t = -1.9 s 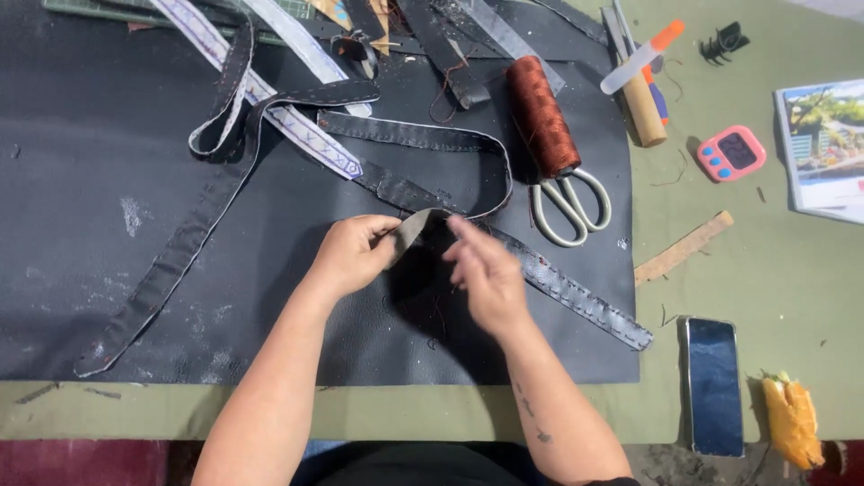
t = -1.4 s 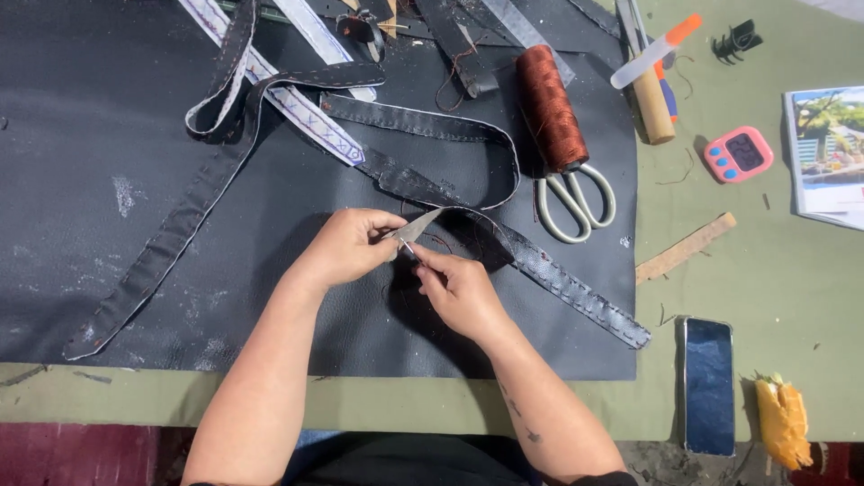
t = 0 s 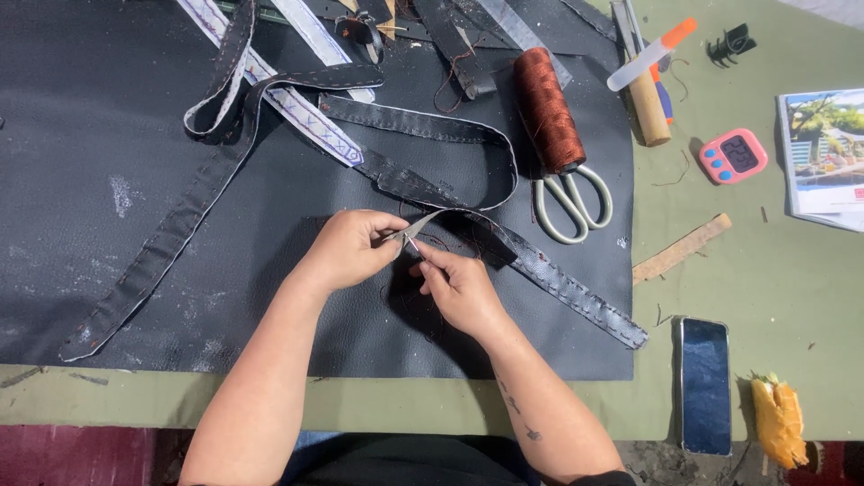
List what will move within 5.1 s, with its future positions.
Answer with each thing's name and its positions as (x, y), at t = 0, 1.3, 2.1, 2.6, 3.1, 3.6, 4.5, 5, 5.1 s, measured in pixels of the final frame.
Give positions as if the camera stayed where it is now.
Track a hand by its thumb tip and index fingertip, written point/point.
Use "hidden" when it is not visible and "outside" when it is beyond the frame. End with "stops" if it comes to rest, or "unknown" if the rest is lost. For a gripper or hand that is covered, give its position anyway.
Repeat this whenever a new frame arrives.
short black leather strip with grey underside: (423, 223) (422, 223) (431, 220) (440, 214) (438, 221) (425, 240) (426, 233) (441, 229) (440, 230)
wooden-handled stitching awl: (424, 262) (422, 262) hidden hidden (445, 255) (427, 276) (449, 294) (437, 265) (435, 265)
length of reddish-brown thread: (456, 244) (456, 244) hidden hidden (433, 318) (430, 322) (413, 216) (423, 220) (425, 221)
left hand: (394, 246)/(411, 228) (399, 237)/(410, 233) (408, 243)/(412, 246) (426, 238)/(422, 228) (415, 219)/(418, 218) (415, 238)/(419, 225) (397, 211)/(406, 196) (425, 238)/(425, 236) (426, 237)/(425, 237)
right hand: (424, 267)/(409, 243) (422, 266)/(408, 243) (429, 267)/(414, 248) (434, 257)/(419, 247) (439, 251)/(424, 238) (425, 276)/(406, 270) (430, 263)/(414, 252) (430, 260)/(420, 248) (430, 262)/(420, 249)

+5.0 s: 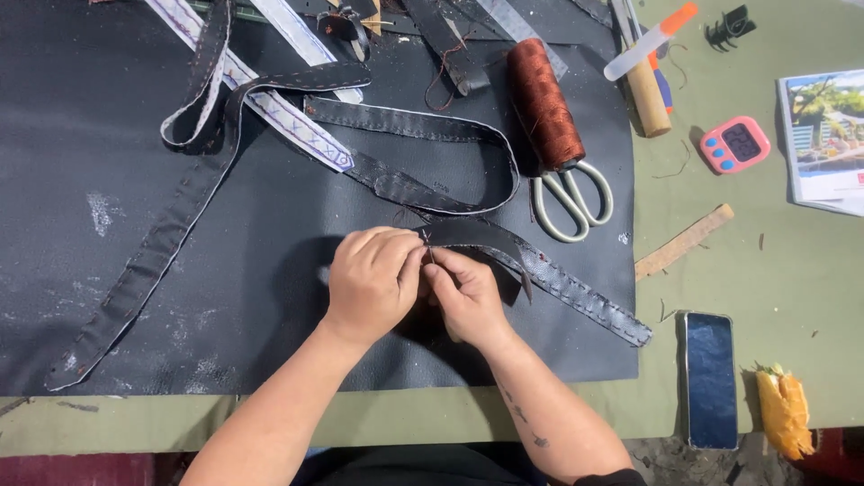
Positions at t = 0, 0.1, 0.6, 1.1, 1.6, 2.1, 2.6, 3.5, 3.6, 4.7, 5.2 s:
short black leather strip with grey underside: (437, 234) (436, 235) (435, 238) (433, 235) (428, 226) (427, 233) (421, 228) (413, 218) (411, 212) (417, 204) (397, 208)
wooden-handled stitching awl: (435, 270) (433, 270) (435, 275) (430, 271) (425, 267) (429, 268) (433, 269) (448, 314) (448, 315) (499, 302) (793, 432)
length of reddish-brown thread: (418, 231) (420, 233) (432, 244) (421, 236) (412, 231) (436, 239) (471, 235) (464, 236) (466, 233) (458, 230) (626, 307)
left hand: (421, 245)/(421, 243) (422, 244)/(421, 245) (418, 247)/(419, 254) (411, 239)/(412, 245) (411, 246)/(413, 250) (399, 234)/(405, 236) (406, 235)/(408, 237) (404, 229)/(405, 229) (400, 226)/(402, 228) (398, 229)/(402, 231) (380, 219)/(382, 222)
right hand: (427, 265)/(416, 253) (427, 267)/(417, 254) (432, 279)/(433, 260) (431, 273)/(417, 244) (432, 280)/(415, 241) (421, 287)/(407, 249) (433, 270)/(416, 254) (436, 265)/(423, 234) (431, 266)/(425, 232) (506, 251)/(522, 204) (847, 384)/outside

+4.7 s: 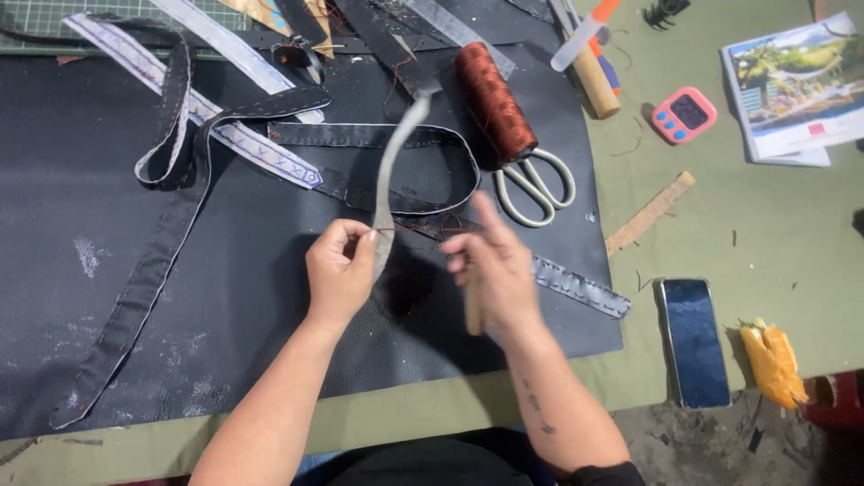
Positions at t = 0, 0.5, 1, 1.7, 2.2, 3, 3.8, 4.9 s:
short black leather strip with grey underside: (383, 209) (363, 214) (352, 207) (287, 239) (391, 296) (531, 225) (479, 283) (533, 270)
wooden-handled stitching awl: (473, 290) (769, 377) hidden hidden (453, 299) (548, 283) (529, 351) (558, 339)
length of reddish-brown thread: (429, 229) (596, 281) (640, 300) (458, 298) hidden hidden (393, 296) hidden
left hand: (369, 235)/(372, 236) (349, 227)/(351, 230) (324, 229)/(341, 219) (257, 216)/(260, 200) (393, 263)/(392, 240) (435, 369)/(451, 347) (271, 329)/(286, 325) unknown
right hand: (472, 242)/(481, 196) (808, 323)/(858, 291) (815, 404)/(835, 349) (632, 384)/(624, 334) (415, 246)/(421, 237) (593, 215)/(596, 217) (564, 275)/(563, 270) (589, 261)/(594, 260)

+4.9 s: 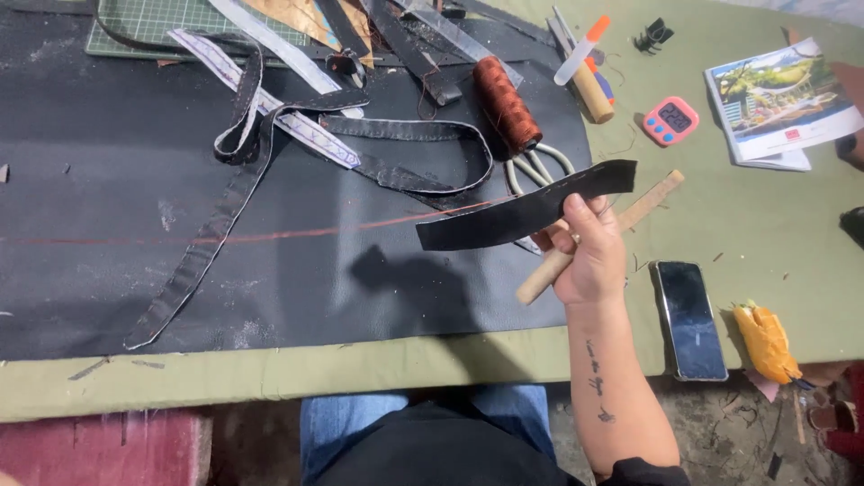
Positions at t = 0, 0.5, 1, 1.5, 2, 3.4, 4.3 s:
short black leather strip with grey underside: (527, 212) (472, 202) (431, 204) (395, 196) (397, 201) stops
wooden-handled stitching awl: (548, 270) (490, 264) (460, 248) (477, 243) (419, 238) (409, 234) (416, 241)
right hand: (572, 201)/(576, 201) (509, 193)/(516, 194) (455, 213)/(459, 213) (499, 213)/(494, 196) (409, 241)/(402, 209) (406, 243)/(397, 213) (407, 241)/(396, 211)

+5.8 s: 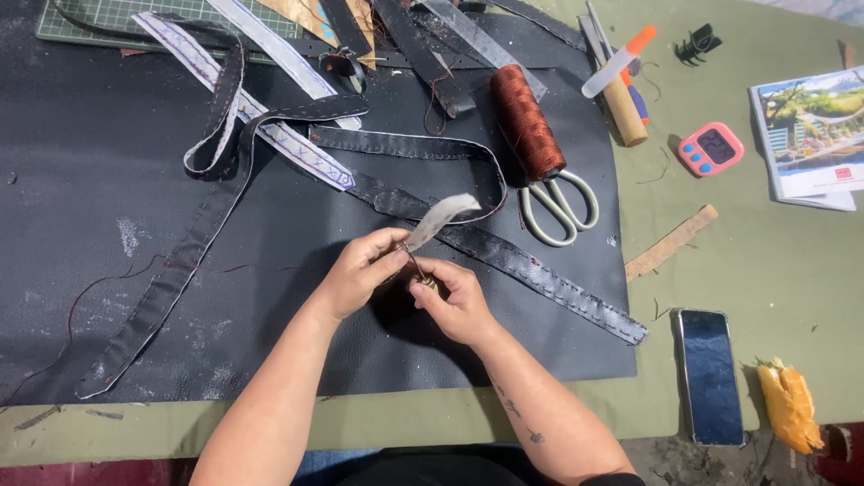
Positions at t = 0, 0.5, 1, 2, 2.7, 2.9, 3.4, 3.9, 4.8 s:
wooden-handled stitching awl: (428, 283) (437, 261) (439, 271) (426, 280) (422, 286) (423, 293) (424, 288) (417, 281) (435, 280)
length of reddish-brown thread: (142, 267) (232, 266) (258, 241) (240, 247) stops
left hand: (414, 252)/(425, 238) (385, 235)/(395, 234) (396, 244)/(377, 212) (385, 235)/(389, 231) (391, 254)/(397, 240) (402, 257)/(402, 248) (393, 243)/(398, 252) (391, 239)/(396, 253) (396, 248)/(401, 254)
right hand: (413, 285)/(407, 268) (440, 262)/(443, 229) (426, 271)/(431, 235) (411, 279)/(407, 249) (409, 289)/(406, 263) (414, 293)/(408, 269) (412, 290)/(409, 257) (420, 295)/(406, 251) (418, 282)/(411, 267)

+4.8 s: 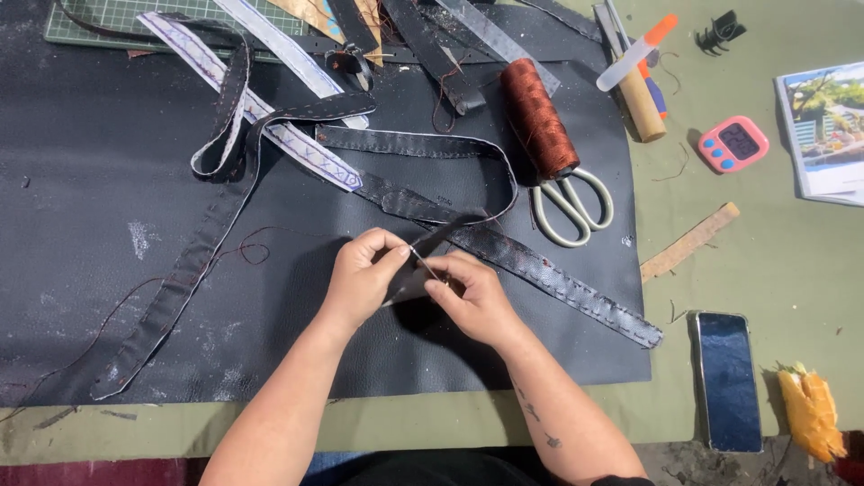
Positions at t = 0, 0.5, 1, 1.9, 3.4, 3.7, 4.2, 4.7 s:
short black leather strip with grey underside: (420, 247) (410, 244) (381, 232) (333, 211) (403, 241) stops
wooden-handled stitching awl: (444, 282) (492, 303) hidden hidden hidden (405, 276) stops
length of reddish-brown thread: (250, 251) (426, 244) (568, 276) (521, 307) stops
left hand: (405, 249)/(409, 256) (393, 238)/(402, 243) (364, 224)/(370, 233) (315, 206)/(311, 190) (380, 246)/(390, 240) (371, 246)/(391, 241) (369, 253)/(394, 241) (386, 249)/(398, 245)
right hand: (427, 284)/(419, 269) (493, 275)/(485, 273) (770, 400)/(777, 385) (552, 368)/(545, 335) (473, 255)/(464, 217) (414, 286)/(400, 256) stops

